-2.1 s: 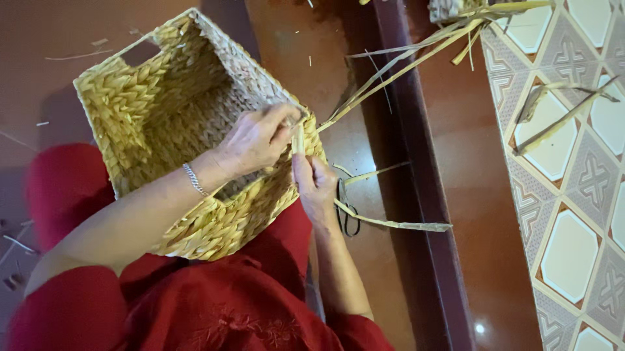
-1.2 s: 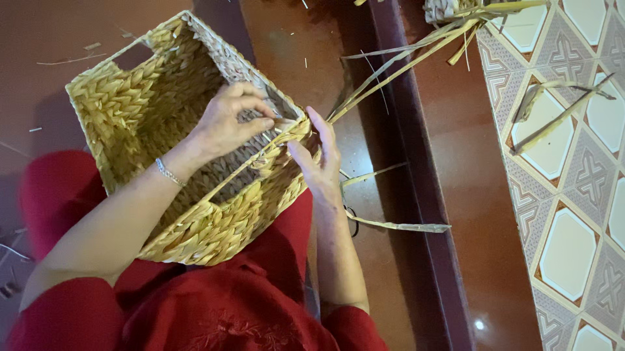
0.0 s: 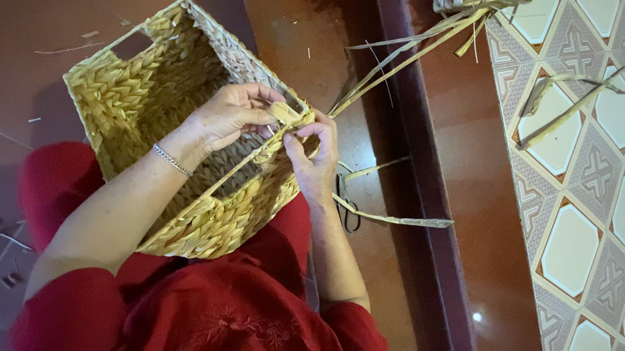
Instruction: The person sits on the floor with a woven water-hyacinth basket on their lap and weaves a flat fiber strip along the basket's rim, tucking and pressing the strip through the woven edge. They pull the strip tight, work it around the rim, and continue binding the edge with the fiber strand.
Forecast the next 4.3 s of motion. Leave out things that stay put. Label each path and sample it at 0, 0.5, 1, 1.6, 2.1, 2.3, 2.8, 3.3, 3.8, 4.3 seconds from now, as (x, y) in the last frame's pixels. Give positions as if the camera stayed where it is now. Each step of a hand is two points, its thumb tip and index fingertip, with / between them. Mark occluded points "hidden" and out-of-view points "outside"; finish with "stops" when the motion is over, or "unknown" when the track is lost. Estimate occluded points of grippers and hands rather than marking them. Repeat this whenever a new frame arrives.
short pale fiber strip: (283, 113) (288, 116) (292, 123) (291, 138) (287, 145) (288, 142) (272, 120) (274, 126) (274, 125) (280, 128)
left hand: (272, 117)/(282, 103) (282, 126)/(291, 107) (279, 126)/(286, 111) (278, 140)/(288, 118) (275, 150)/(271, 143) (276, 139)/(279, 127) (277, 125)/(267, 130) (272, 121)/(275, 114) (261, 136)/(277, 122) (265, 126)/(276, 119)
right hand: (289, 136)/(303, 132) (289, 139)/(294, 129) (292, 140)/(300, 138) (302, 144)/(298, 163) (282, 159)/(285, 174) (286, 156)/(287, 173) (294, 135)/(305, 135) (289, 143)/(313, 111) (285, 139)/(313, 112) (285, 138)/(315, 114)

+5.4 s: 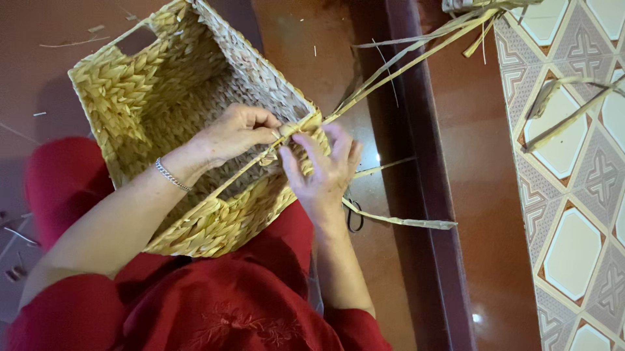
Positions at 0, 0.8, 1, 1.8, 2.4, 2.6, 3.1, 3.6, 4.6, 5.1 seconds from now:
woven water-hyacinth basket: (195, 128) (196, 129) (196, 129) (204, 142) (190, 144) (190, 144) (212, 134) (206, 127) (199, 127) (200, 128)
short pale fiber strip: (288, 130) (293, 146) (289, 143) (266, 153) (232, 150) (231, 149) (257, 140) (288, 129) hidden hidden
long flat tan fiber strip: (379, 168) (379, 168) (379, 168) (379, 168) (381, 183) (391, 182) (345, 152) (282, 190) (320, 171) (319, 176)
left hand: (277, 136)/(284, 134) (285, 136)/(276, 139) (282, 139)/(273, 139) (266, 138)/(256, 141) (227, 136)/(219, 141) (228, 135)/(218, 140) (278, 160)/(283, 125) (275, 200)/(285, 184) (275, 118)/(272, 112) (282, 124)/(280, 116)
right hand: (286, 150)/(298, 140) (297, 150)/(293, 163) (286, 149)/(290, 164) (294, 186)/(291, 197) (355, 171)/(357, 180) (363, 170)/(362, 176) (315, 205)/(317, 194) (287, 196)/(292, 176) (306, 153)/(310, 139) (295, 141)/(297, 126)

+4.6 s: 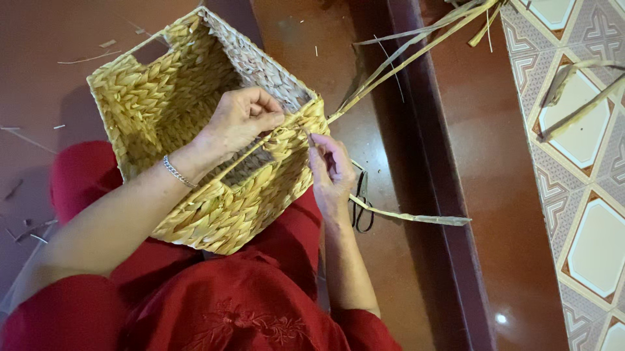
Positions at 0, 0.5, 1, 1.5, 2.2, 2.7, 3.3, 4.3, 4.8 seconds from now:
long flat tan fiber strip: (324, 168) (324, 173) (332, 178) (342, 175) (341, 175) (322, 174) (293, 190) (219, 86) (235, 94)
left hand: (280, 117)/(277, 112) (287, 123)/(286, 115) (287, 122)/(290, 116) (289, 117)/(296, 113) (269, 123)/(271, 126) (287, 133)/(287, 116) (287, 133)/(281, 133) (249, 97)/(247, 90) (236, 90)/(229, 68)
right hand: (312, 151)/(316, 137) (301, 139)/(301, 125) (305, 146)/(296, 128) (305, 133)/(312, 124) (299, 135)/(302, 128) (308, 158)/(321, 169) (290, 172)/(293, 188) (294, 135)/(302, 133) (296, 149)/(288, 137)

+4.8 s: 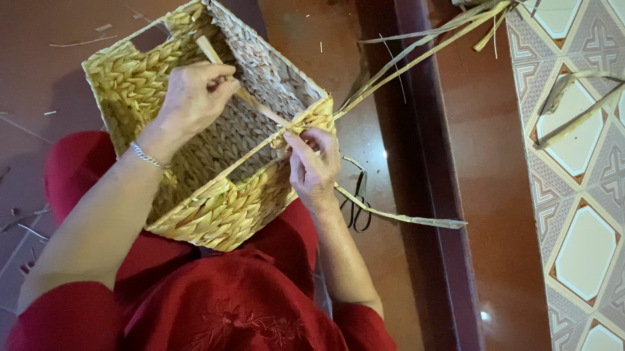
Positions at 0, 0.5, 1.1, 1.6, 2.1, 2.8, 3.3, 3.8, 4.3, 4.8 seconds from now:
long flat tan fiber strip: (237, 88) (239, 85) (261, 116) (269, 122) (268, 114) (272, 123) (280, 119) (297, 150) (301, 177) (299, 178)
left hand: (236, 83)/(229, 60) (228, 74)/(239, 94) (273, 121)/(278, 114) (286, 132)/(287, 126) (283, 129)/(285, 118) (282, 118)/(290, 121) (282, 128)/(292, 121) (282, 133)/(291, 111) (280, 139)/(282, 130) (290, 136)/(286, 131)
right hand: (297, 146)/(289, 134) (285, 139)/(296, 140) (291, 141)/(297, 140) (293, 143)/(301, 143) (292, 139)/(299, 140) (294, 141)/(298, 138) (286, 142)/(293, 140) (314, 173)/(320, 177) (314, 212)/(320, 213) (311, 210)/(317, 192)

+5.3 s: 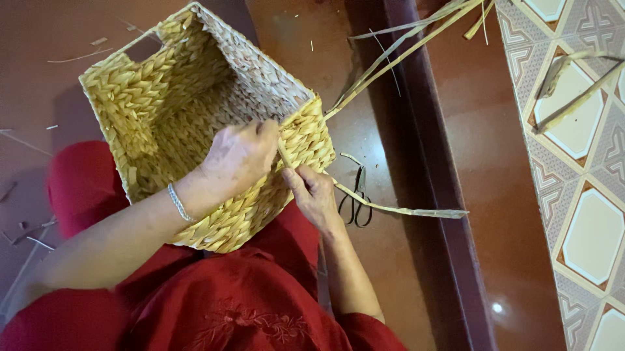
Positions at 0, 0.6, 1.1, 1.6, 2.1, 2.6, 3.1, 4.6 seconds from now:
long flat tan fiber strip: (288, 164) (287, 169) (201, 96) (229, 99) (237, 97) (249, 114) (262, 115) (305, 184)
left hand: (269, 143)/(264, 137) (274, 139)/(268, 132) (266, 127)/(268, 133) (233, 100)/(203, 61) (227, 89)/(235, 96) (268, 120)/(276, 112) (280, 131)/(283, 120) (277, 136)/(277, 134)
right hand: (287, 172)/(296, 184) (287, 181)/(286, 197) (294, 158)/(289, 164) (281, 154)/(281, 134) (282, 156)/(282, 137) (281, 156)/(283, 137) (284, 149)/(290, 137) (318, 161)/(305, 176)

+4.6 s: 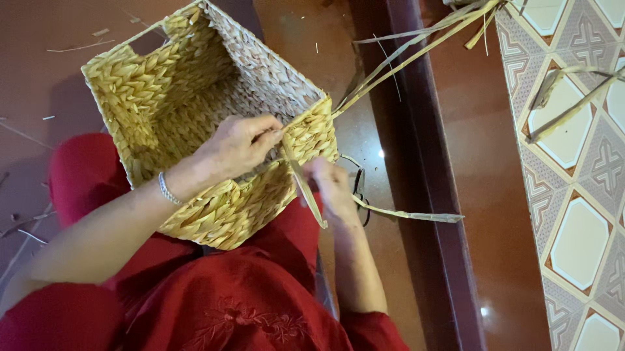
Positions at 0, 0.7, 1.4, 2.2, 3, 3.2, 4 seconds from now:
long flat tan fiber strip: (304, 185) (265, 164) (253, 148) (259, 96) (274, 133) (277, 132) (307, 145)
left hand: (278, 136)/(278, 135) (274, 130)/(275, 136) (256, 139)/(264, 140) (253, 82)/(256, 76) (287, 135)/(288, 133) (284, 134)/(287, 134) (283, 153)/(277, 119)
right hand: (317, 162)/(304, 177) (257, 175)/(261, 181) (294, 148)/(309, 140) (289, 135)/(333, 105) (292, 139)/(330, 106) (294, 138)/(331, 104) (326, 150)/(323, 151)

